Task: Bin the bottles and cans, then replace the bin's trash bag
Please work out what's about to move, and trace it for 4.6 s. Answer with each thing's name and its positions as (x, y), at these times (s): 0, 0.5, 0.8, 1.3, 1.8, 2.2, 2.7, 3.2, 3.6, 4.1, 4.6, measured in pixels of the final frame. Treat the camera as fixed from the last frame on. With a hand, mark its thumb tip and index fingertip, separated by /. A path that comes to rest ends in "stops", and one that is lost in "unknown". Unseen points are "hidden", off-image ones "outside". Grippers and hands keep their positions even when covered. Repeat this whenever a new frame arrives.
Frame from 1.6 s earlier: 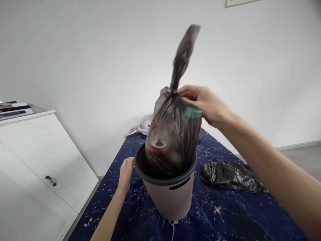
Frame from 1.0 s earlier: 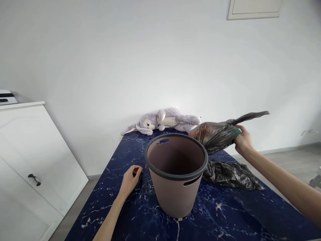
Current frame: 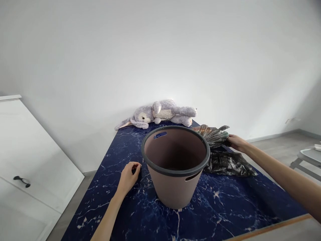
empty black trash bag: (228, 164) (228, 164) (218, 163) (215, 172) (215, 172) (215, 172) (215, 172) (215, 172) (215, 172) (221, 177) (235, 209)
left hand: (139, 165)/(141, 165) (141, 165)/(142, 166) (141, 165)/(142, 165) (142, 166)/(143, 166) (145, 168)/(145, 170) (146, 169)/(145, 171) (145, 170)/(145, 172) (146, 170)/(146, 172) (147, 171)/(148, 173) (157, 213)/(157, 205) (156, 216)/(156, 210)

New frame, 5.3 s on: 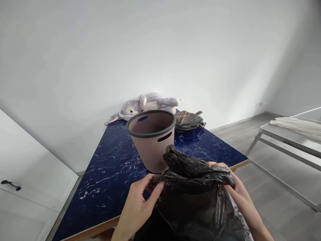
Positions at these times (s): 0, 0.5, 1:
empty black trash bag: (198, 194) (183, 189) (172, 181)
left hand: (161, 183)/(161, 187) (135, 171)/(138, 188) (181, 182)/(184, 189)
right hand: (217, 175)/(209, 171) (229, 178)/(228, 168) (187, 213)/(173, 193)

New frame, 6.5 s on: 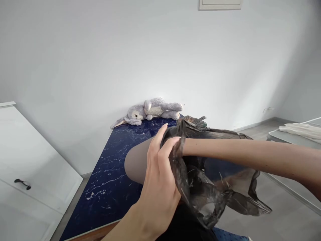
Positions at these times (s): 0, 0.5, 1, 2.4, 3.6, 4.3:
empty black trash bag: (211, 177) (193, 157) (148, 123) (142, 135) (145, 140) (219, 125)
mauve plastic bin with gray rim: (143, 161) (143, 160) (141, 152) (145, 154) (147, 152) (212, 140)
left hand: (181, 166)/(178, 137) (153, 151)/(156, 126) (122, 136)/(113, 119) (112, 129)/(109, 126) (123, 153)/(121, 155) (127, 162)/(127, 163)

